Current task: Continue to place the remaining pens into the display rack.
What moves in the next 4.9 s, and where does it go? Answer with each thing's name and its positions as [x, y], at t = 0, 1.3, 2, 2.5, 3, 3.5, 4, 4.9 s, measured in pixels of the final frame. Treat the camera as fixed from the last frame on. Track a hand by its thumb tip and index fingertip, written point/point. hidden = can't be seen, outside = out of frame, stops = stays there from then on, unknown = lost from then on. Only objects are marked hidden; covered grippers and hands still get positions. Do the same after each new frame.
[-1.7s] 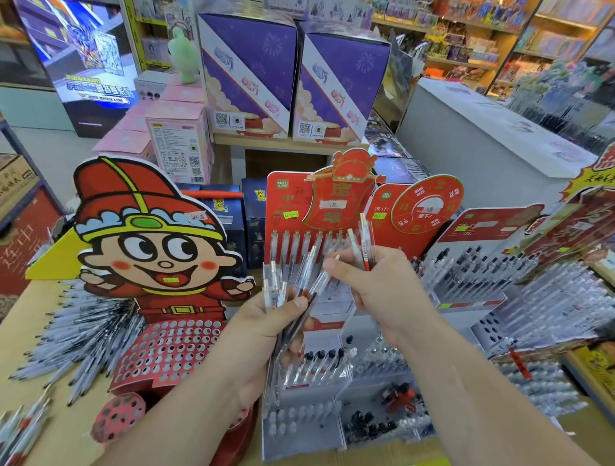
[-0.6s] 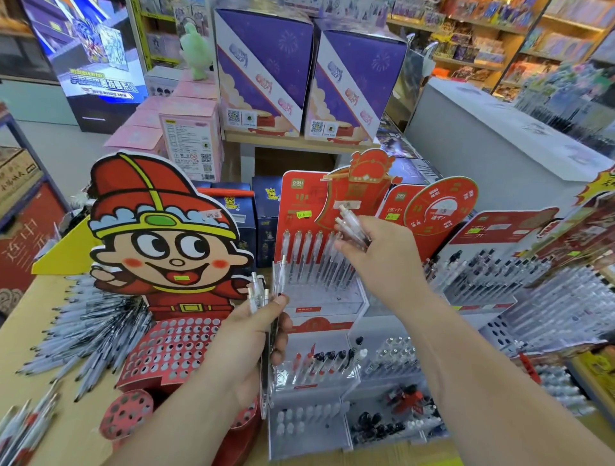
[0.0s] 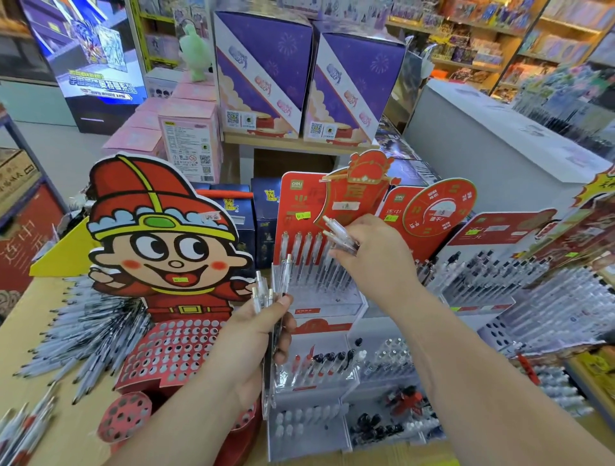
small bunch of clear gel pens: [270, 317] [272, 319] [256, 327] [251, 328] [250, 327] [246, 327] [252, 328] [274, 321]
clear gel pen: [342, 233] [351, 299] [357, 268] [336, 247] [323, 257] [317, 264] [317, 265] hidden
clear gel pen: [338, 241] [310, 329] [286, 338] [281, 339] [279, 335] [276, 335] [282, 337] hidden
left hand: [290, 297]/[292, 296] [297, 292]/[300, 297] [278, 299]/[282, 305] [271, 297]/[277, 305] [272, 295]/[278, 302] [267, 296]/[273, 303] [273, 298]/[281, 304] [316, 314]/[311, 304]
right hand: [332, 247]/[338, 248] [339, 284]/[329, 288] [351, 234]/[336, 234] [342, 226]/[343, 215] [331, 241]/[330, 222] [317, 255]/[321, 237] [317, 254]/[319, 239] [300, 296]/[301, 290]

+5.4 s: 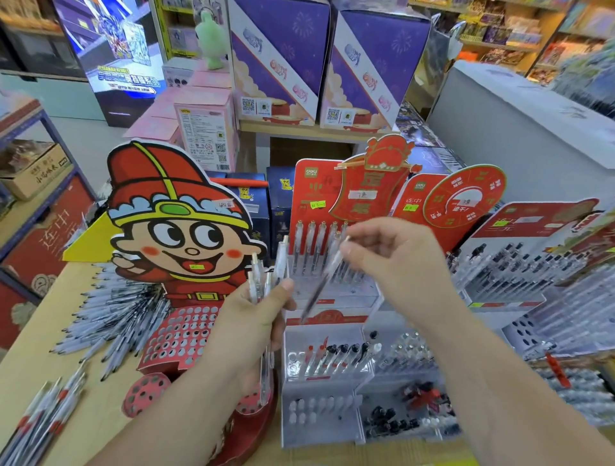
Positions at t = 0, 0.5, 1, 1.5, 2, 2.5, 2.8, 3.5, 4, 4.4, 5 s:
small bunch of clear gel pens: [266, 317] [251, 324] [250, 325] [265, 331] [274, 337] [249, 335] [241, 338] [247, 333] [264, 328] [275, 330] [240, 332]
clear gel pen: [324, 279] [321, 250] [318, 257] hidden hidden hidden hidden hidden hidden hidden hidden
clear gel pen: hidden hidden hidden [296, 282] [310, 292] [313, 237] [309, 250] [305, 256] hidden hidden hidden
clear gel pen: hidden hidden hidden hidden hidden hidden hidden hidden [285, 302] [299, 298] [305, 226]
left hand: [290, 279]/[290, 298] [268, 285]/[270, 301] [268, 287]/[268, 299] [301, 299]/[298, 305] [301, 290]/[306, 302] [266, 299]/[265, 305] [254, 305]/[258, 303] [264, 292]/[275, 293] [304, 302]/[296, 308] [312, 306]/[308, 312] [254, 285]/[271, 300]
right hand: [341, 251]/[342, 237] [331, 228]/[332, 213] [322, 239]/[324, 230] [303, 259]/[311, 254] [329, 259]/[333, 251] [330, 216]/[328, 199] [320, 231]/[319, 214] [314, 240]/[314, 230] [283, 282]/[289, 280] [300, 289]/[303, 275] [319, 202]/[322, 187]

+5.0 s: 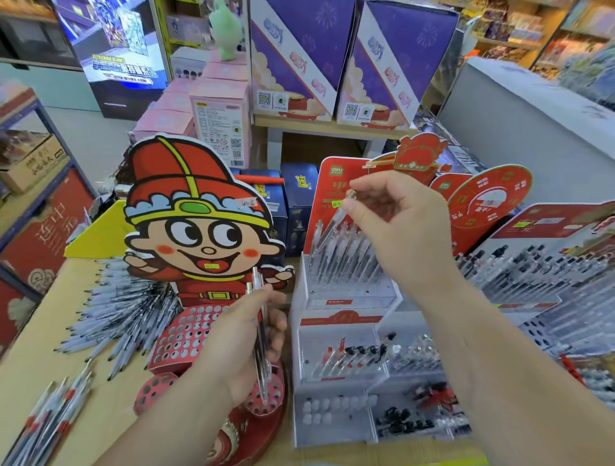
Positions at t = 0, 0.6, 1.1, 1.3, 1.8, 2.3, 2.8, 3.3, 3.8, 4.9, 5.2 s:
small bunch of clear gel pens: [260, 334] [257, 335] [257, 338] [257, 338] [294, 345] [327, 312] [293, 276] [325, 245] [320, 253] [321, 261] [320, 261]
clear gel pen: [332, 227] [322, 241] [315, 250] [313, 252] hidden hidden hidden hidden hidden hidden hidden
clear gel pen: hidden hidden hidden hidden [313, 299] [363, 306] [376, 262] [354, 256] [338, 257] [331, 263] [330, 262]
left hand: [274, 286]/[291, 301] [272, 291]/[287, 300] [274, 294]/[289, 304] [275, 297]/[288, 305] [327, 319]/[340, 329] [348, 310]/[364, 317] [304, 241]/[302, 262] [328, 233]/[331, 229] [323, 247]/[320, 237] [323, 253]/[322, 248] [321, 255]/[319, 244]
right hand: [347, 202]/[350, 186] [330, 220]/[332, 206] [318, 240]/[323, 230] [318, 241]/[323, 232] [319, 297]/[321, 298] [368, 291]/[373, 297] [393, 243]/[397, 233] [362, 239]/[363, 229] [336, 248]/[342, 240] [333, 263]/[336, 262] [330, 263]/[333, 266]

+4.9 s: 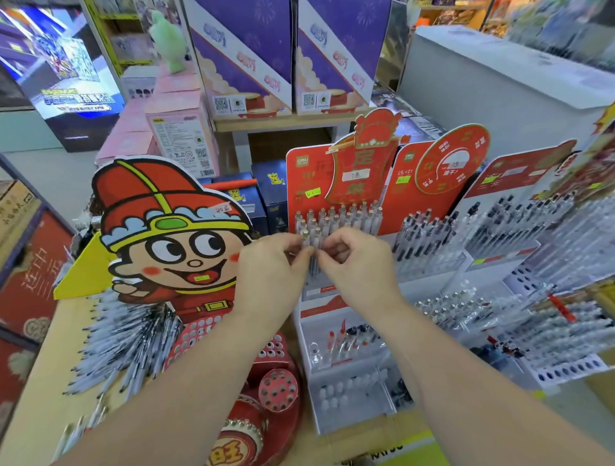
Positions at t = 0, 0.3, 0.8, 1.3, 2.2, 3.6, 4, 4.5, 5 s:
bunch of clear gel pens with red bands: [81, 432] [81, 432] [81, 432] [81, 432] [81, 432] [66, 462] [64, 463] [60, 464] outside
left hand: [306, 244]/[304, 239] [305, 246]/[301, 236] [271, 309]/[273, 303] [71, 451]/[50, 433] outside [59, 461]/[61, 451] [62, 457]/[61, 450] [60, 450]/[60, 455] [56, 458]/[69, 448]
right hand: [318, 251]/[321, 250] [315, 252]/[318, 254] [307, 287]/[312, 295] [105, 429]/[123, 406] [68, 458]/[107, 437] [76, 449]/[87, 439] [74, 450]/[74, 445] [69, 453]/[66, 449] [58, 458]/[49, 453]

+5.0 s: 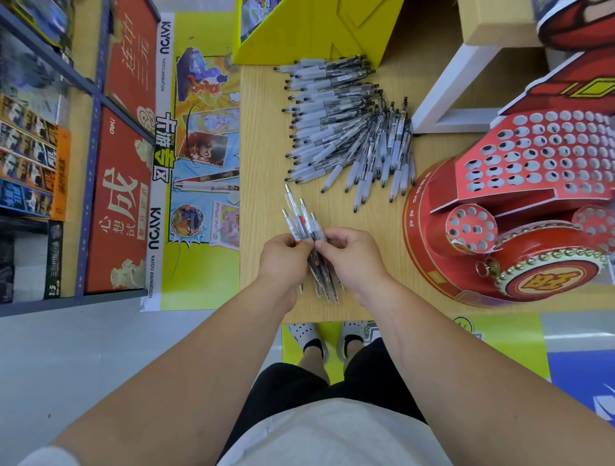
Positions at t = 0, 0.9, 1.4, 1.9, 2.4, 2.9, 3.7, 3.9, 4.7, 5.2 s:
bunch of clear gel pens with red bands: [311, 248] [336, 243] [390, 246] outside outside outside outside outside outside outside
left hand: [307, 241]/[314, 236] [334, 230]/[346, 227] [405, 228]/[421, 216] outside outside outside outside outside outside outside
right hand: [317, 242]/[309, 235] [339, 228]/[338, 221] [408, 226]/[414, 221] outside outside outside outside outside outside outside

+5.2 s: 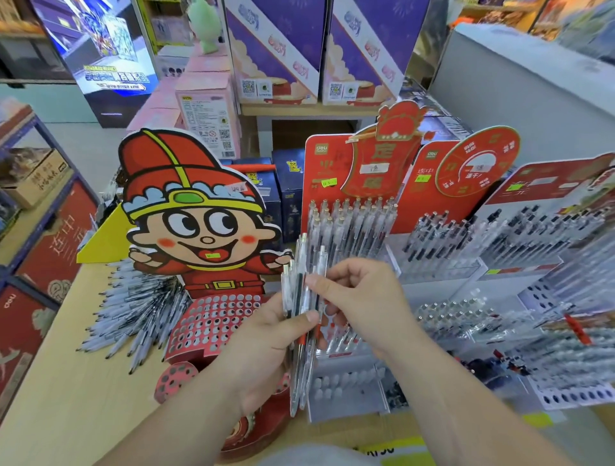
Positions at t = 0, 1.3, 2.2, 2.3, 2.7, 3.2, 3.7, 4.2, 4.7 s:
bunch of clear gel pens with red bands: [303, 322] [285, 315] [289, 316] [293, 317] [314, 317] [314, 324] [295, 320] [289, 322] [284, 319]
clear gel pen: [316, 283] [361, 227] [362, 234] hidden hidden hidden hidden hidden hidden
clear gel pen: hidden hidden hidden hidden [330, 302] [337, 306] [377, 261] [376, 233] [356, 246]
left hand: [324, 313]/[330, 292] [303, 305]/[308, 300] [307, 305]/[308, 295] [312, 306]/[313, 295] [337, 312]/[346, 294] [337, 316]/[344, 299] [323, 312]/[316, 296] [316, 315]/[308, 301] [311, 311]/[305, 294]
right hand: [306, 276]/[322, 286] [367, 216]/[368, 221] [351, 241]/[355, 246] [349, 250]/[353, 260] [325, 291]/[336, 298] [333, 288]/[342, 296] [393, 242]/[385, 239] [386, 220]/[392, 236] [360, 231]/[360, 241]

